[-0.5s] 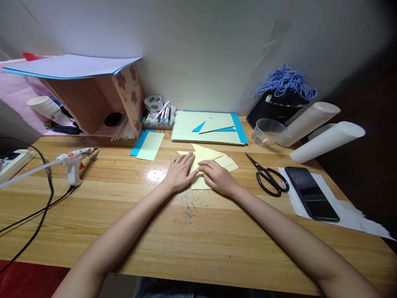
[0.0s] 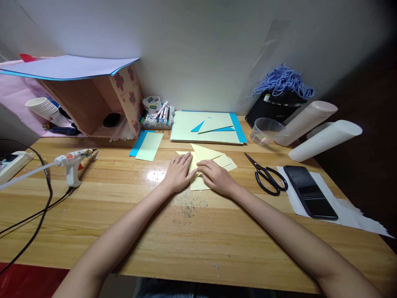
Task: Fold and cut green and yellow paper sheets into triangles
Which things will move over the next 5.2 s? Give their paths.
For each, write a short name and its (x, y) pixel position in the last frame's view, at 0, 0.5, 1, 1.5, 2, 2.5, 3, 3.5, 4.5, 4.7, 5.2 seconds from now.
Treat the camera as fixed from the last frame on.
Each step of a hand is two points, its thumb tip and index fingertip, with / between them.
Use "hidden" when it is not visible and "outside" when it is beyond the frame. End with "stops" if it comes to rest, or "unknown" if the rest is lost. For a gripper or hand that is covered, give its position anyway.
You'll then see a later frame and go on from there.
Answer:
left hand: (197, 169)/(194, 156) (190, 165)/(194, 156) stops
right hand: (204, 174)/(196, 171) (204, 175)/(196, 172) (204, 175)/(196, 172) (204, 176)/(195, 173) (203, 176)/(195, 174) (203, 176)/(194, 166) (203, 175)/(196, 168) (205, 171)/(208, 174) (215, 166)/(222, 177) (217, 159)/(219, 168) (206, 172)/(210, 173)

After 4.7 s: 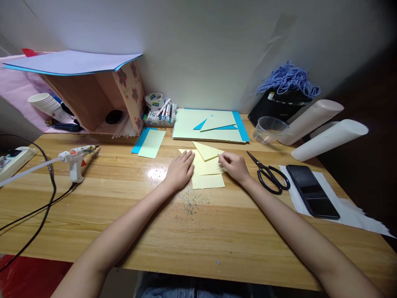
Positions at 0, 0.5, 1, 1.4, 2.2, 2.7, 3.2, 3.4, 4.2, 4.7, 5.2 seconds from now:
yellow paper sheet: (205, 171) (202, 175) (200, 179) (194, 185) (189, 190) (187, 191) (181, 195) stops
left hand: (194, 165)/(196, 154) (194, 166)/(193, 151) (195, 172)/(200, 151) (195, 165)/(198, 158) (201, 177)/(198, 176) (203, 176)/(199, 177) (203, 177)/(199, 179) (203, 178)/(201, 180) (204, 173)/(198, 178) stops
right hand: (220, 156)/(222, 165) (208, 170)/(213, 171) (207, 172)/(206, 163) (205, 169)/(210, 176) (211, 173)/(211, 171) (208, 172)/(208, 171) (207, 176)/(205, 173) (207, 176)/(205, 175) (205, 173)/(204, 172) (205, 175)/(205, 175) (206, 173)/(208, 176)

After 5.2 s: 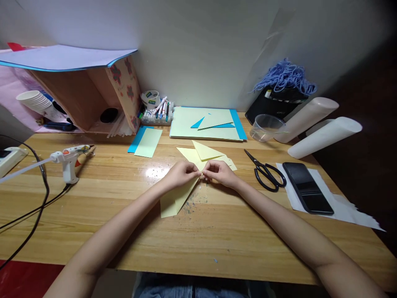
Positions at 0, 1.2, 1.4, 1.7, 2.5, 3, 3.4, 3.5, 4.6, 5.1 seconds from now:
yellow paper sheet: (176, 195) (177, 195) (175, 196) (173, 196) (175, 197) (177, 199) (177, 199) (177, 199) (176, 195) (187, 186)
left hand: (202, 173)/(198, 178) (201, 174)/(199, 178) (202, 174)/(199, 180) (203, 174)/(203, 183) (204, 174)/(204, 185) (204, 175)/(205, 187) (204, 175)/(205, 187) (204, 175)/(205, 186) (196, 190)/(197, 183) (200, 176)/(197, 175)
right hand: (203, 172)/(206, 175) (204, 173)/(200, 169) (204, 173)/(201, 170) (204, 173)/(203, 173) (204, 172)/(203, 173) (203, 174)/(205, 176) (204, 173)/(204, 174) (204, 176)/(203, 176) (204, 172)/(206, 173) (204, 171)/(203, 171)

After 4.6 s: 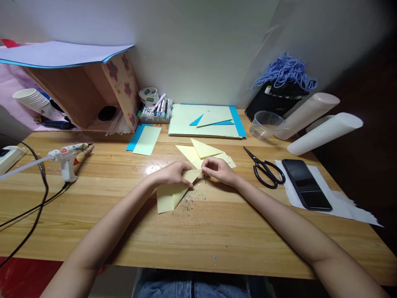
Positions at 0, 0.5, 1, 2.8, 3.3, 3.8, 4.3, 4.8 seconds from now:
yellow paper sheet: (174, 193) (185, 183) (192, 172) (208, 153) (207, 156) (214, 161) (212, 152) (200, 144)
left hand: (194, 187)/(195, 181) (198, 174)/(195, 172) (197, 162)/(194, 159) unknown
right hand: (202, 169)/(204, 170) (202, 168)/(201, 169) (200, 171)/(209, 178) (224, 146)/(222, 149) (223, 146)/(221, 149) (226, 147)/(223, 150) (250, 154)/(246, 152) (255, 167)/(257, 164)

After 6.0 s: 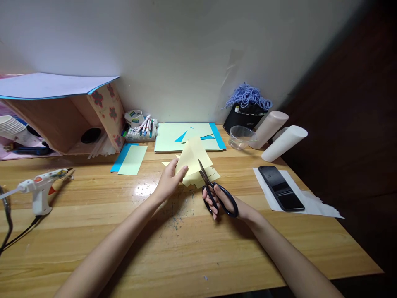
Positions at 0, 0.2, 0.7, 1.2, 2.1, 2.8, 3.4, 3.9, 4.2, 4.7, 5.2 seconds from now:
yellow paper sheet: (193, 156) (193, 157) (193, 156) (193, 156) (192, 157) (182, 153) (186, 158) (186, 159) (184, 162) (186, 166) (186, 167)
black scissors: (213, 190) (212, 191) (212, 191) (211, 190) (210, 189) (200, 180) (198, 184) (199, 184) (198, 184) stops
left hand: (187, 166)/(187, 163) (188, 167)/(187, 163) (188, 167)/(187, 164) (188, 167)/(187, 164) (187, 166)/(186, 164) (180, 161)/(180, 160) (183, 166)/(183, 167) (183, 166)/(182, 167) (177, 160)/(176, 169) (180, 163)/(176, 174) (180, 162)/(176, 174)
right hand: (213, 185)/(204, 198) (213, 185)/(204, 198) (213, 184)/(204, 198) (213, 185)/(204, 198) (206, 188)/(206, 196) (199, 174)/(195, 189) (199, 177)/(194, 190) (196, 179)/(195, 190) (194, 182)/(194, 192) (199, 182)/(191, 196) (194, 183)/(191, 195)

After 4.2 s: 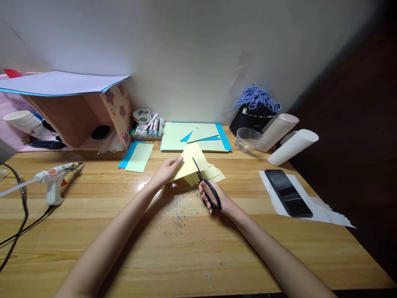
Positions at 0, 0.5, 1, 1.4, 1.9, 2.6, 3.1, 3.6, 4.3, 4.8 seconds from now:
yellow paper sheet: (190, 161) (192, 165) (192, 166) (192, 166) (192, 166) (191, 167) (192, 170) (187, 175) (189, 178) (188, 179)
right hand: (200, 181)/(199, 192) (205, 181)/(196, 195) (200, 182)/(196, 194) (203, 182)/(196, 195) (201, 183)/(196, 195) (199, 185)/(196, 195) (199, 182)/(197, 194) (196, 187)/(196, 198) stops

